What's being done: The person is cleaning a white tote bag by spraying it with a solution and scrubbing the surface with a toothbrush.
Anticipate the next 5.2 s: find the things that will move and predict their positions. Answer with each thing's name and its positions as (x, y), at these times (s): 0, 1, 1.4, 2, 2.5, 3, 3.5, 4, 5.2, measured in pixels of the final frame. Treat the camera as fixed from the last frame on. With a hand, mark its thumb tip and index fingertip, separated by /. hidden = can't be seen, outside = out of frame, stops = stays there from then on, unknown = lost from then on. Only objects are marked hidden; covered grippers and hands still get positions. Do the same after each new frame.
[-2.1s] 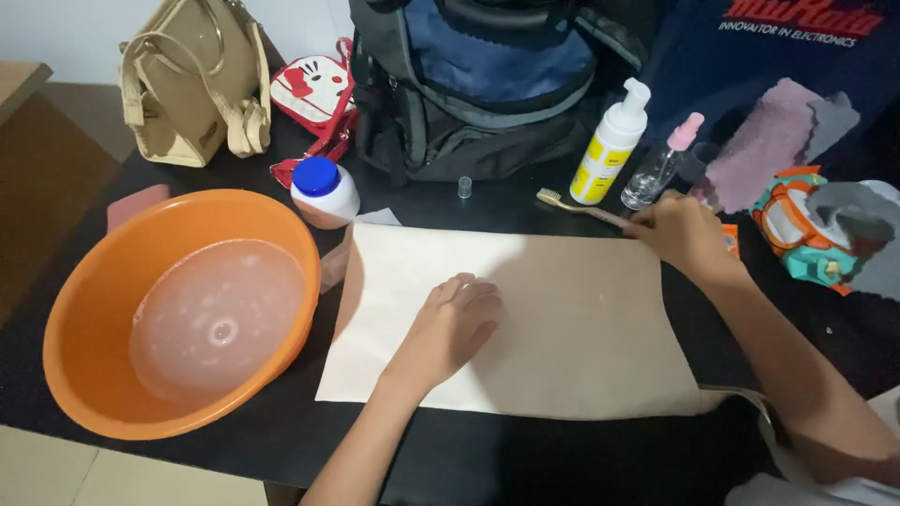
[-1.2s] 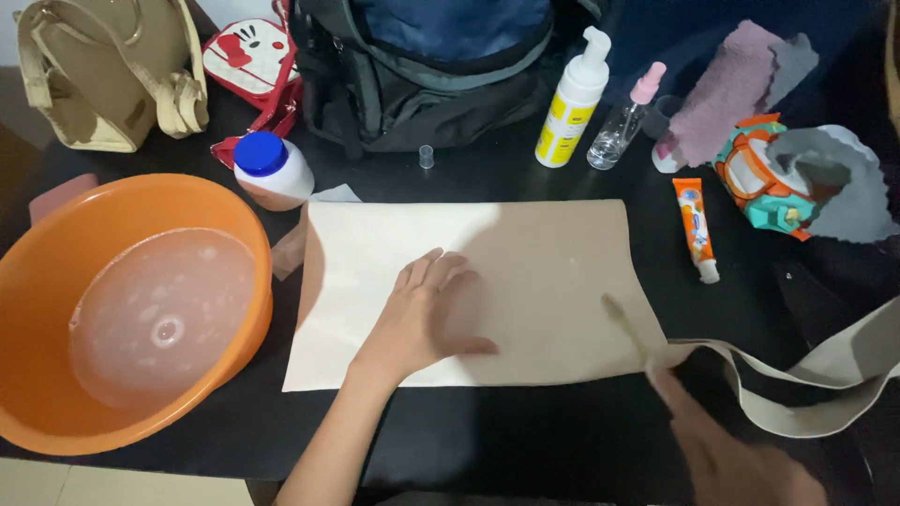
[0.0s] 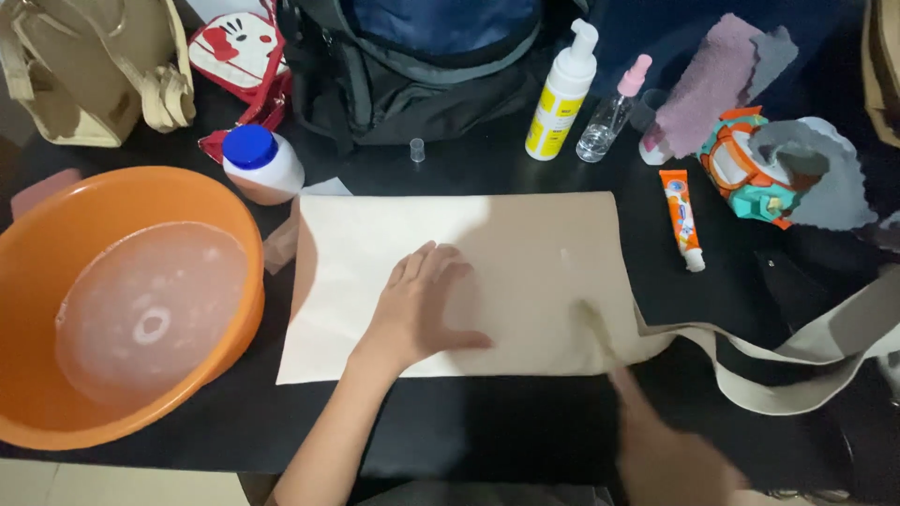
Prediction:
white toothbrush: (616, 365) (571, 379) (649, 250) (631, 263) (615, 236) (617, 223) (644, 220) (612, 234) (610, 226)
left hand: (489, 344)/(468, 275) (481, 340)/(465, 275) (442, 281)/(455, 265) (444, 285)/(453, 278) (449, 289)/(458, 263) stops
right hand: (626, 405)/(627, 358) (621, 397)/(611, 345) (690, 291)/(676, 235) (655, 273)/(648, 269) (633, 240)/(627, 241) (635, 217)/(639, 230) (674, 223)/(664, 229) (630, 232)/(628, 241) (634, 224)/(623, 228)

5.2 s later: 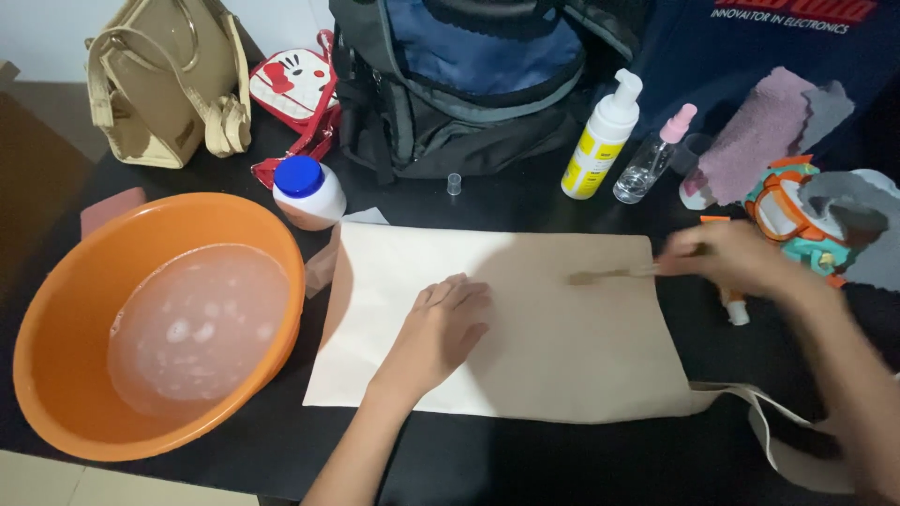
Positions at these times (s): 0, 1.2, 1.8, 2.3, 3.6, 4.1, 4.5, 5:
white toothbrush: (647, 270) (699, 304) (710, 298) (718, 292) (709, 279) (689, 249) (679, 247) (682, 260)
right hand: (673, 269)/(661, 273) (734, 297)/(722, 308) (754, 290)/(739, 305) (756, 291)/(746, 306) (733, 282)/(725, 290) (716, 257)/(709, 254) (699, 252)/(698, 259) (706, 269)/(698, 275)

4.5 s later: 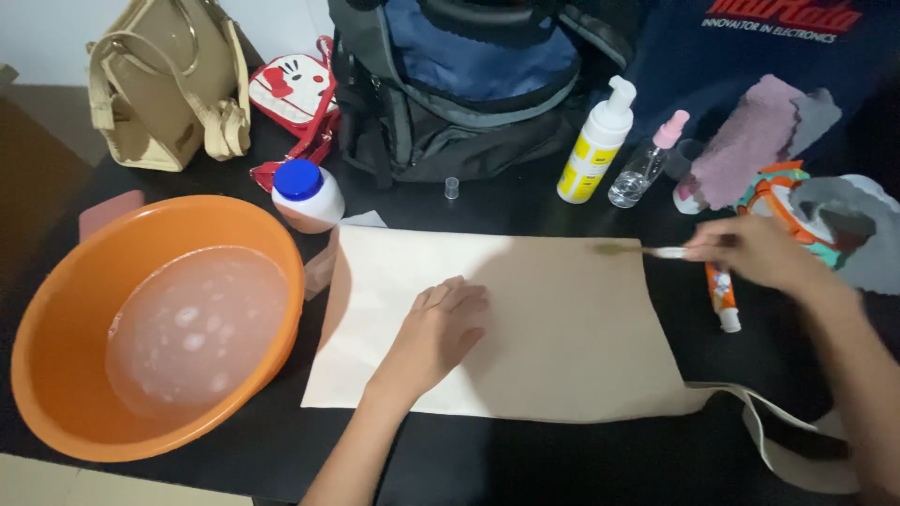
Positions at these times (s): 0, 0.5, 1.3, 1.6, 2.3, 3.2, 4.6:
white toothbrush: (672, 252) (675, 265) (596, 297) (569, 295) (585, 291) (596, 334) (628, 307)
left hand: (478, 332)/(487, 302) (477, 334)/(485, 298) (473, 280)/(478, 242) stops
right hand: (691, 257)/(691, 263) (698, 273)/(691, 278) (605, 335)/(597, 285) (574, 332)/(568, 290) (591, 326)/(593, 288) (630, 376)/(592, 332) (660, 303)/(643, 310)

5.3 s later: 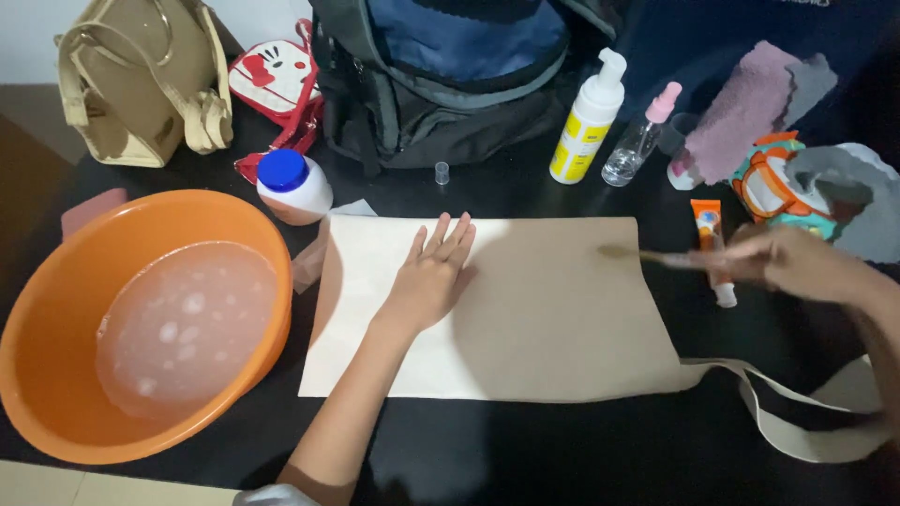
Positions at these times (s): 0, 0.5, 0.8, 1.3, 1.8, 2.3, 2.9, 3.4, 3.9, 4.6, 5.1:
white toothbrush: (679, 260) (715, 278) (719, 280) (701, 317) (685, 245) (709, 287) (654, 266) (629, 341) (618, 322) (709, 297) (665, 408)
right hand: (720, 271)/(702, 272) (778, 289)/(734, 291) (758, 290)/(724, 279) (753, 323)/(724, 322) (741, 258)/(707, 247) (758, 305)/(729, 298) (691, 275)/(687, 288) (641, 324)/(666, 344) (647, 312)/(629, 317) (757, 304)/(736, 296) (720, 483)/(675, 418)

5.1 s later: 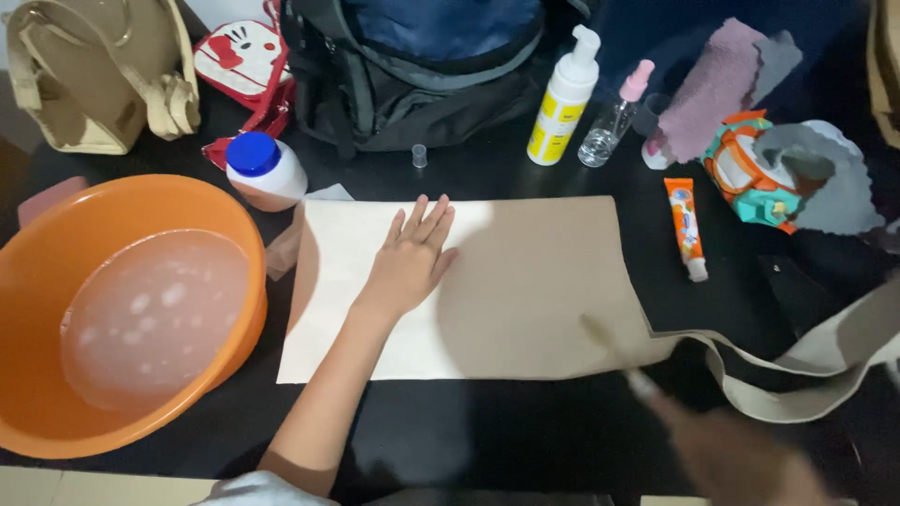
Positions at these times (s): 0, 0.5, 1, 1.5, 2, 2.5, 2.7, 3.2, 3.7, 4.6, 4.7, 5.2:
white toothbrush: (640, 381) (645, 393) (570, 400) (596, 367) (616, 361) (554, 364) (567, 343) (590, 360) (536, 353) (554, 254) (537, 240) (517, 256)
right hand: (690, 449)/(649, 390) (673, 451)/(662, 400) (587, 487)/(582, 399) (607, 423)/(596, 369) (643, 415)/(621, 360) (578, 418)/(557, 361) (577, 386)/(562, 340) (623, 396)/(596, 357) (562, 403)/(539, 354) (571, 277)/(560, 279) (554, 268)/(536, 251) (536, 291)/(519, 259)

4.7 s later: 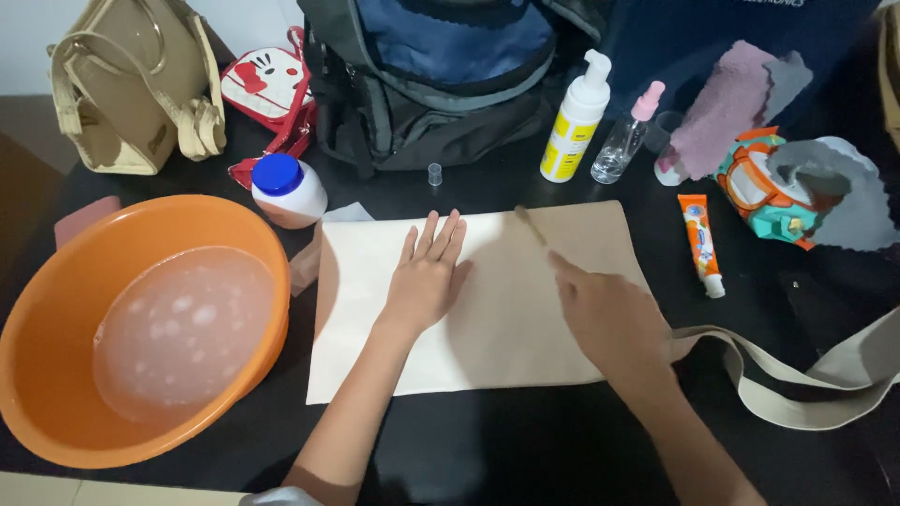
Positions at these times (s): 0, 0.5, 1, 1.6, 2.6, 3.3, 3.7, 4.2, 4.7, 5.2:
white toothbrush: (551, 256) (531, 271) (595, 273) (593, 362) (696, 312) (716, 328) (698, 321) (688, 324) (645, 275) (631, 280)
right hand: (569, 283)/(551, 266) (551, 306)/(533, 274) (603, 303)/(593, 284) (614, 421)/(595, 365) (733, 317)/(690, 313) (762, 330)/(717, 329) (738, 317)/(695, 322) (718, 313)/(686, 324) (670, 269)/(663, 277) (653, 274)/(642, 282)

